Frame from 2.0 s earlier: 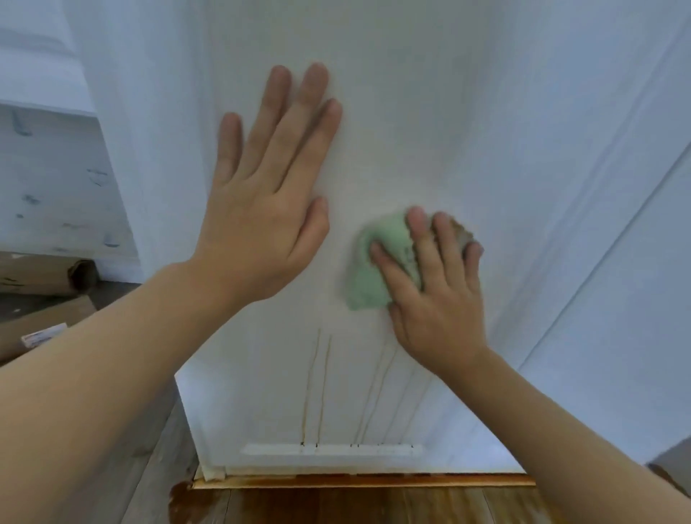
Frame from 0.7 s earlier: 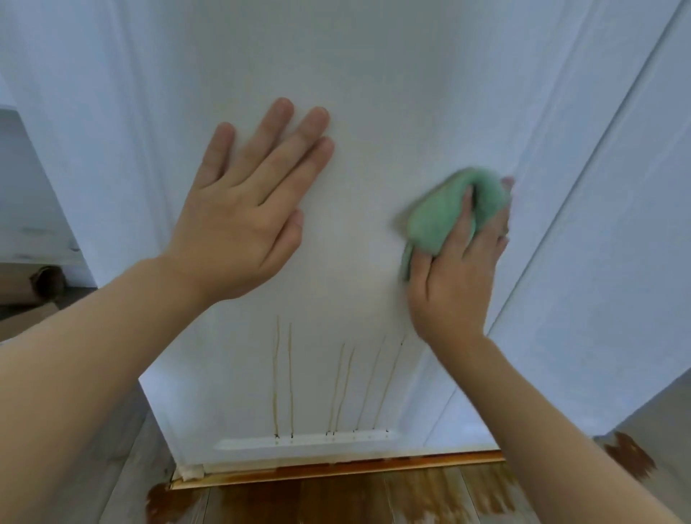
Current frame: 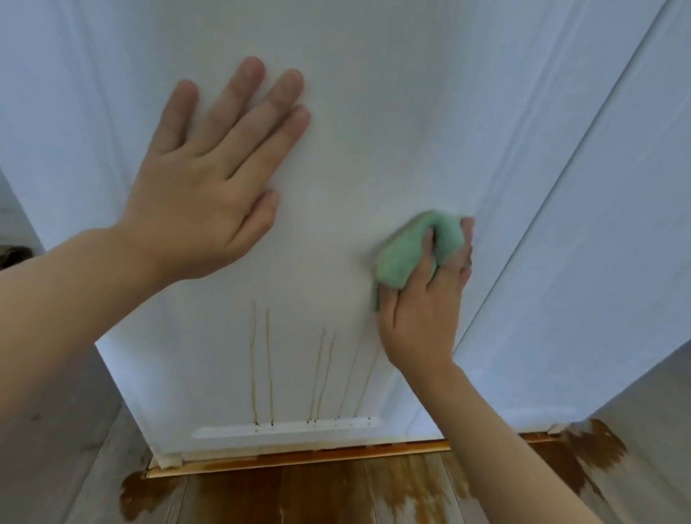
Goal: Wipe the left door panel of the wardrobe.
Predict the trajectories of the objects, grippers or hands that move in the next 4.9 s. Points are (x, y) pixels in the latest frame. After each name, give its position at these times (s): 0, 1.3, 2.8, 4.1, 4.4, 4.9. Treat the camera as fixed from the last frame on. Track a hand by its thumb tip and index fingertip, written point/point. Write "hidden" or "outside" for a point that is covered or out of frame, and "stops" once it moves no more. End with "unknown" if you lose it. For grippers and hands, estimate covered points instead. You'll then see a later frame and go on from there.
green cleaning rag: (416, 248) (378, 213) (249, 349) (251, 345) (277, 430) (247, 433)
left hand: (273, 174)/(296, 92) (252, 183)/(285, 113) (215, 215)/(230, 150) (200, 302)/(188, 242) (216, 319)/(188, 244) (221, 327)/(189, 247)
right hand: (389, 266)/(433, 216) (353, 235)/(397, 175) (263, 356)/(232, 331) (251, 362)/(233, 334) (323, 425)/(262, 416) (283, 437)/(233, 422)

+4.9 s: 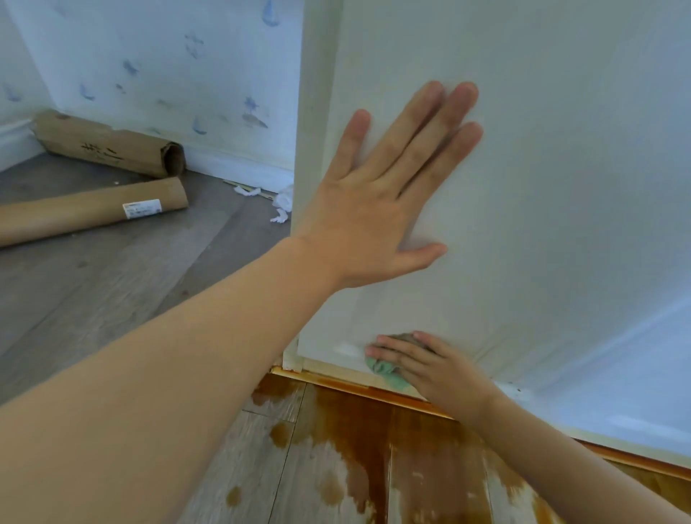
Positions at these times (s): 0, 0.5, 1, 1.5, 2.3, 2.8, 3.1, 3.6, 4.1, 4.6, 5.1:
green cleaning rag: (389, 362) (385, 357) (625, 257) (546, 294) (592, 348) (552, 362) (646, 313) (549, 377) (505, 392) (410, 378) (485, 401)
left hand: (438, 234)/(457, 112) (432, 233)/(455, 115) (453, 238)/(462, 114) (489, 227)/(549, 139) (500, 267)/(582, 202) (496, 268)/(581, 203) (502, 270)/(579, 202) (495, 271)/(575, 204) (503, 265)/(584, 204) (502, 268)/(582, 205) (499, 269)/(579, 203)
right hand: (422, 378)/(380, 347) (414, 374)/(372, 345) (685, 269)/(619, 240) (538, 333)/(549, 277) (563, 354)/(590, 323) (557, 359)/(573, 346) (672, 295)/outside (572, 359)/(589, 358) (527, 387)/(540, 380) (431, 373)/(440, 376) (512, 399)/(519, 392)

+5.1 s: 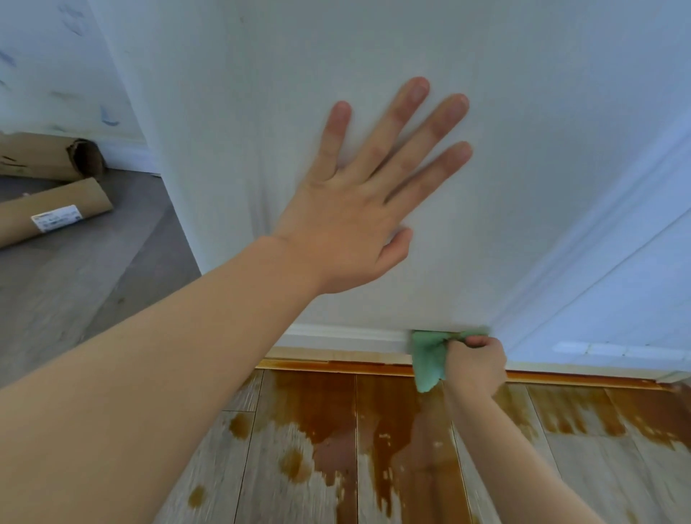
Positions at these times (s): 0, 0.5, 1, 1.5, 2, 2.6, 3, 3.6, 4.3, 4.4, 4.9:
green cleaning rag: (434, 353) (456, 355) (550, 257) (482, 324) hidden hidden outside hidden hidden hidden hidden
left hand: (402, 216)/(459, 127) (401, 218)/(456, 129) (407, 221)/(468, 131) (405, 227)/(464, 128) outside unknown
right hand: (459, 347)/(464, 339) (481, 347)/(489, 341) (586, 233)/(611, 225) (505, 316)/(504, 308) unknown

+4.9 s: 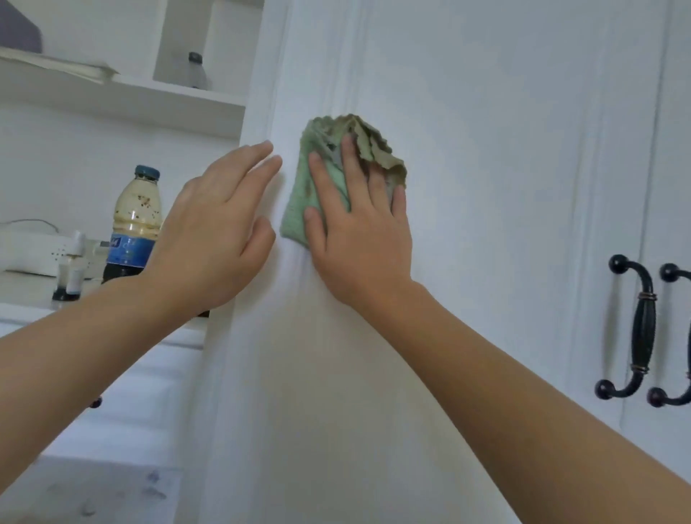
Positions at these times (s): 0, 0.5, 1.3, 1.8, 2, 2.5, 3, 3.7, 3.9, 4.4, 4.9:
green cleaning rag: (340, 173) (579, 141) (447, 27) (582, 103) (562, 229) (569, 143) (583, 39) (556, 249) (565, 192) outside (578, 30)
left hand: (261, 215)/(270, 163) (374, 169)/(379, 136) (311, 110)/(325, 66) (349, 118)/(346, 83) (412, 146)/(414, 110) (482, 125)/(477, 89) (491, 90)/(485, 63) (511, 84)/(495, 53) (502, 91)/(486, 73) outside outside
right hand: (316, 204)/(323, 158) (541, 159)/(563, 122) (401, 47)/(428, 7) (544, 121)/(566, 84) (521, 250)/(542, 208) (535, 165)/(553, 126) (548, 60)/(573, 10) (522, 264)/(530, 224) (531, 204)/(537, 169) outside (553, 24)/(549, 45)

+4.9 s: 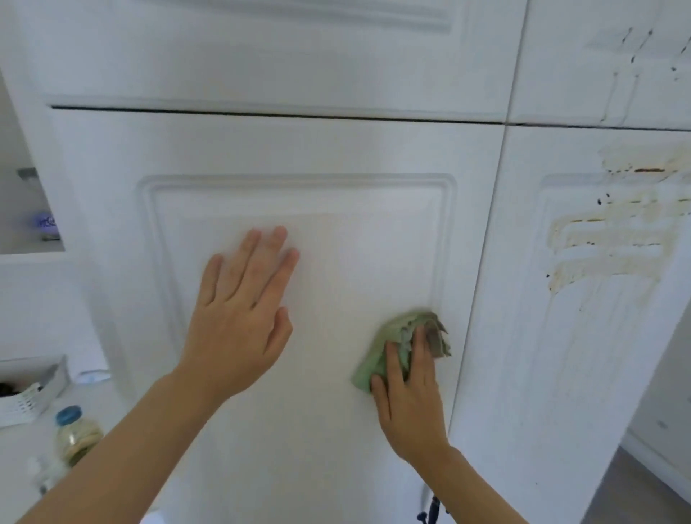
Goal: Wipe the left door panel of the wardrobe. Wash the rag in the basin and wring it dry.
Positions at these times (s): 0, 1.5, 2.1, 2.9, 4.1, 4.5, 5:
green cleaning rag: (402, 346) hidden hidden outside hidden hidden hidden

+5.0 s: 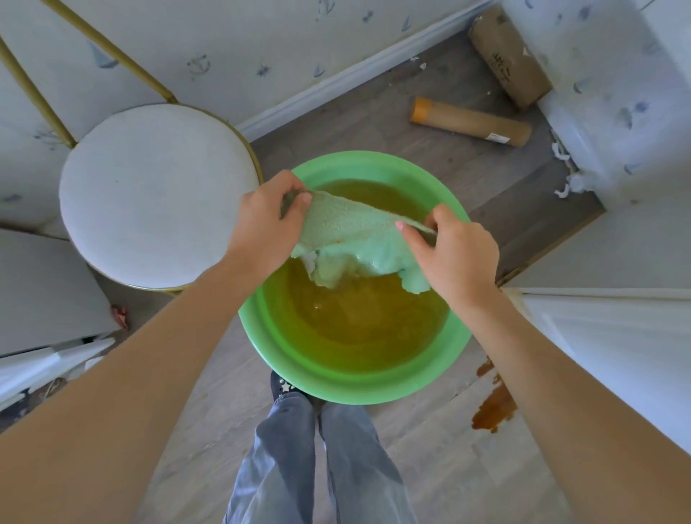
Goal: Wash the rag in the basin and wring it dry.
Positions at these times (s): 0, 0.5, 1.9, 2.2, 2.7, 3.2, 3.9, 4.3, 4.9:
green cleaning rag: (356, 240) (360, 268) (359, 298) (354, 297) (358, 282) hidden hidden (379, 242) hidden
left hand: (303, 189)/(305, 196) (330, 290)/(328, 295) (368, 270)/(383, 275) (384, 286)/(390, 286) (381, 323)/(384, 312) (354, 300)/(360, 306) (349, 321)/(350, 328) (413, 256)/(390, 259) unknown
right hand: (403, 218)/(432, 236) (378, 292)/(376, 295) (364, 253)/(350, 249) (342, 232)/(330, 251) (341, 203)/(348, 249) (349, 245)/(349, 271) (342, 264)/(343, 290) (381, 209)/(382, 212) unknown

